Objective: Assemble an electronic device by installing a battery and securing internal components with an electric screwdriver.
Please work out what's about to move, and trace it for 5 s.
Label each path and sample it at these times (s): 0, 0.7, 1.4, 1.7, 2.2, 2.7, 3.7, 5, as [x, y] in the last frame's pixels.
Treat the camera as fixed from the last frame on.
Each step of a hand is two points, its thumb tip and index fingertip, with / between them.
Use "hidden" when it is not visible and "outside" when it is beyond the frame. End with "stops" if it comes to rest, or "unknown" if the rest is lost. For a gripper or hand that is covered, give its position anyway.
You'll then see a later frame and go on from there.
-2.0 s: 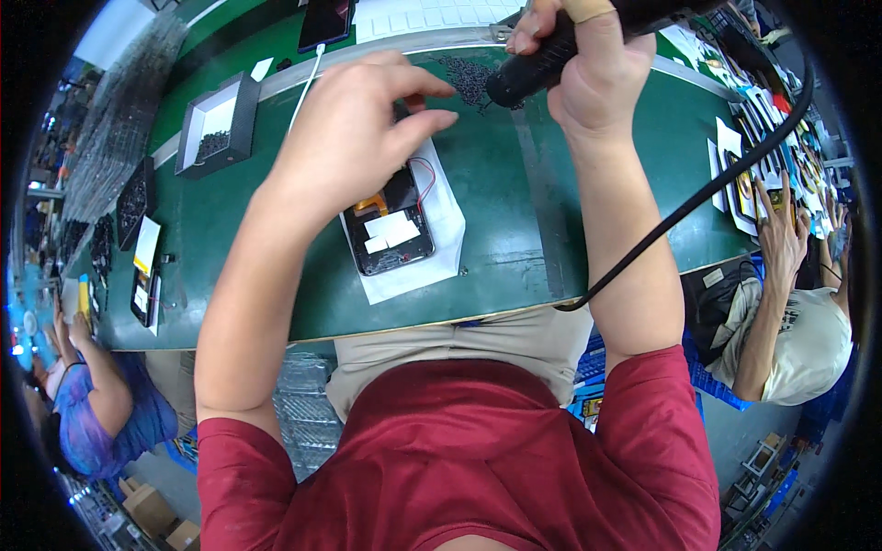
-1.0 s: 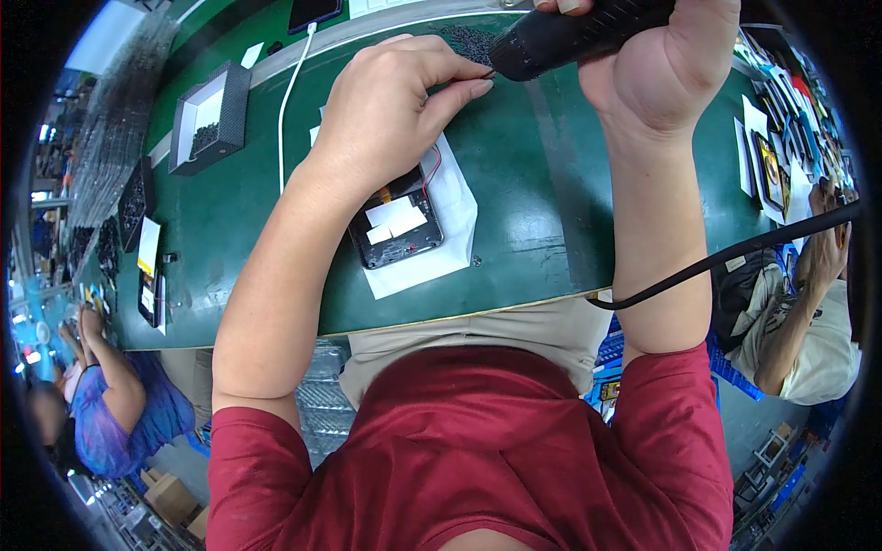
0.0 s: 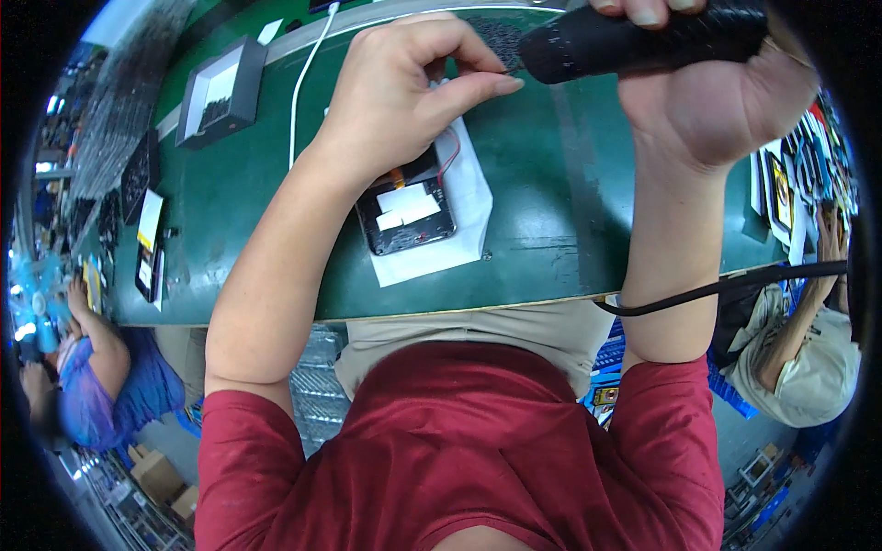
black electric screwdriver: [655, 39] [444, 129] [348, 161] [348, 163] [326, 190] [290, 190] [580, 27] [373, 198]
open black device with battery on white paper: [404, 204] [404, 204] [396, 177] [394, 180] [389, 181] [383, 189] [385, 217] [385, 217]
left hand: [493, 86]/[479, 73] [420, 259]/[401, 193] [442, 242]/[405, 208] [440, 240]/[402, 211] [439, 240]/[404, 213] [438, 253]/[408, 195] [409, 188]/[401, 144] [425, 186]/[407, 176]

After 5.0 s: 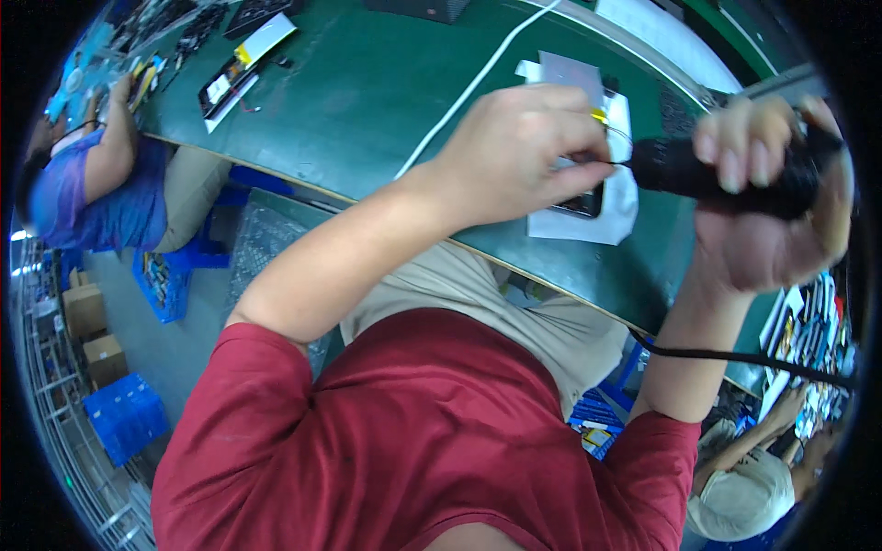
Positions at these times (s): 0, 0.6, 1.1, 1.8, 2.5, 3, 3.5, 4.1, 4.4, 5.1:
black electric screwdriver: [744, 172] [682, 73] [635, 70] [550, 69] hidden [751, 250] [745, 270] stops
open black device with battery on white paper: [586, 186] [572, 185] [562, 185] [560, 189] [572, 158] [563, 158] [566, 164] [573, 161] stops
left hand: [595, 171]/[594, 156] [539, 213]/[526, 148] [538, 210]/[517, 150] [547, 210]/[519, 157] [543, 214]/[542, 117] [569, 131]/[560, 61] [587, 111]/[574, 50] [535, 205]/[577, 126] [532, 206]/[574, 122] [551, 200]/[576, 120]
right hand: [845, 217]/[801, 94] [532, 16]/[569, 17] [487, 51]/outside [470, 70]/[496, 56] unknown

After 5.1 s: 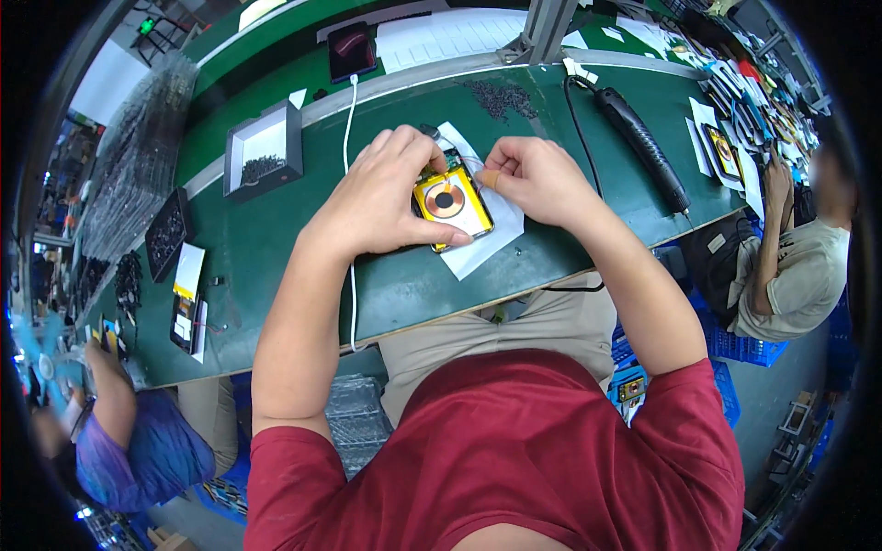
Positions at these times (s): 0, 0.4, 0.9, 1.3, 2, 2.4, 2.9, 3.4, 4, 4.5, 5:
open black device with battery on white paper: [449, 201] [454, 191] [446, 194] [449, 204] [515, 174] [649, 87] stops
open black device with battery on white paper: [185, 314] [185, 314] [185, 314] [185, 314] [185, 314] [185, 314] [185, 314] [185, 314] [192, 308] [192, 308] [205, 283]
left hand: [459, 241]/[433, 170] [457, 226]/[437, 155] [460, 182]/[434, 139] [416, 135]/[403, 134] [392, 128]/[386, 130] [394, 132]/[387, 136] [409, 137]/[397, 141] [371, 153]/[333, 115] [188, 299]/[175, 303] [178, 300]/[181, 307] [182, 280]/[173, 258]
right hand: [480, 179]/[489, 174] [486, 177]/[497, 173] [482, 201]/[506, 148] [460, 248]/[463, 194] [511, 224]/[519, 189] [642, 125]/[654, 103] [636, 96]/[658, 94] [611, 83]/[618, 69] [479, 231]/[483, 201] [477, 231]/[481, 204] [460, 252]/[460, 202]

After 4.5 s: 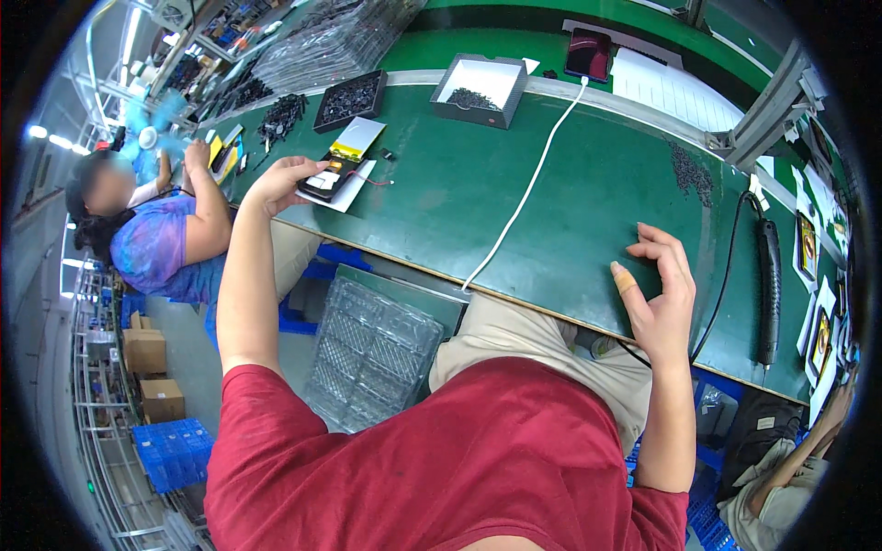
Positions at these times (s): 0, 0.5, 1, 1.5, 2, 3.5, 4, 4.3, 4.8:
open black device with battery on white paper: [332, 175] [376, 161] [625, 235] [623, 240] stops
left hand: [323, 161]/[320, 168] [354, 145]/[352, 124] [605, 226]/[592, 180] [603, 242]/[593, 170] [645, 177]/[641, 171] [641, 203]/[641, 201] [636, 188]/[633, 166] [624, 216]/[632, 148] [637, 183]/[642, 166]
right hand: [618, 270]/[636, 250] [601, 276]/[622, 237] [646, 222]/[642, 227] [660, 237]/[665, 238] [647, 216]/[665, 169] [659, 218]/[657, 217] [671, 217]/[671, 220] [669, 223]/[670, 235] [658, 223]/[661, 234]

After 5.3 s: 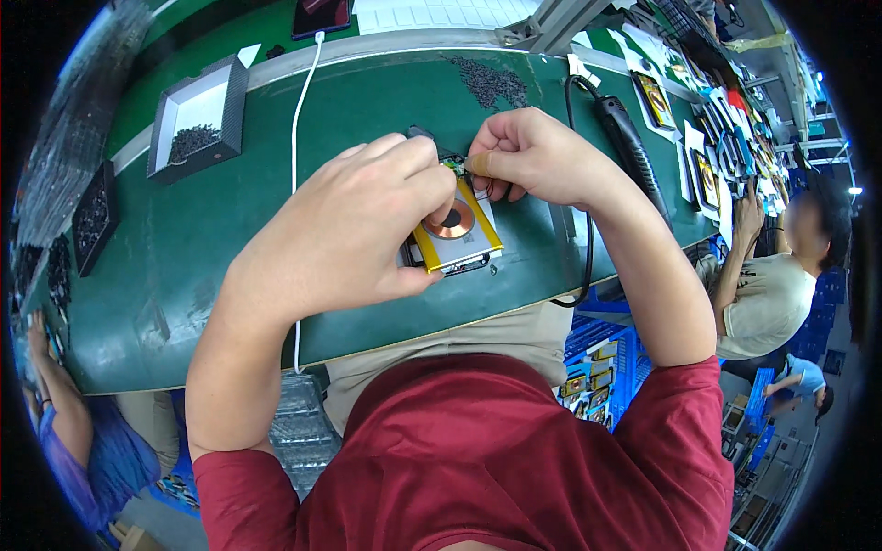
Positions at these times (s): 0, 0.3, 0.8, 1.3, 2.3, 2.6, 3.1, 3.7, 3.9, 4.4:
black electric screwdriver: [633, 149] [633, 149] [633, 149] [664, 135] [720, 113] [612, 45] [596, 63] [589, 99] [581, 104] [583, 131]
left hand: [422, 266]/[427, 214] [423, 263]/[403, 178] [424, 265]/[411, 175] [428, 127]/[401, 122] [421, 230]/[409, 87] [431, 236]/[407, 89] [423, 155]/[407, 110] [453, 157]/[441, 140] [457, 157]/[440, 149] [436, 170]/[418, 140]
right hand: [463, 162]/[474, 171] [469, 160]/[478, 167] [472, 151]/[482, 162] [529, 129]/[532, 128] [753, 94]/[747, 69] outside outside/[582, 7] [721, 78]/[668, 53] [714, 73]/[660, 46] outside

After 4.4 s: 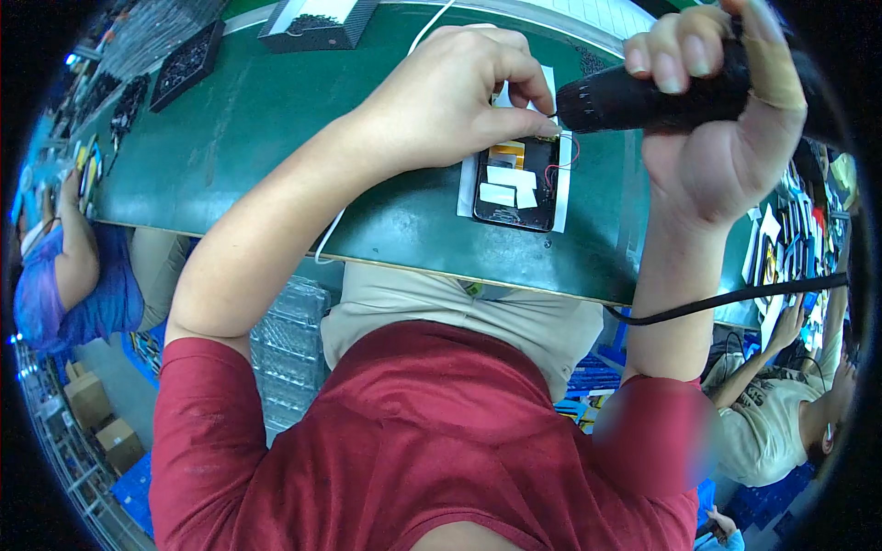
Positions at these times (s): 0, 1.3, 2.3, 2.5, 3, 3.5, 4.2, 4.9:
black electric screwdriver: [696, 94] [499, 87] [726, 90] [730, 99] [740, 126] [722, 132] [671, 203] [649, 192]
open black device with battery on white paper: [518, 168] [520, 175] [520, 152] [520, 152] [520, 152] [520, 152] [533, 156] [533, 157]
left hand: [542, 128]/[536, 95] [497, 231]/[511, 185] [493, 216]/[516, 162] [498, 205]/[507, 163] [591, 121]/[586, 105] [596, 122]/[593, 109] [487, 231]/[508, 208] [495, 230]/[499, 217]
right hand: [752, 20]/[706, 4] [395, 6]/[430, 34] [722, 32]/[712, 42] [728, 34]/[717, 46] [800, 117]/[774, 80] [817, 169]/[784, 102] [795, 230]/[735, 134] [769, 184]/[707, 124]

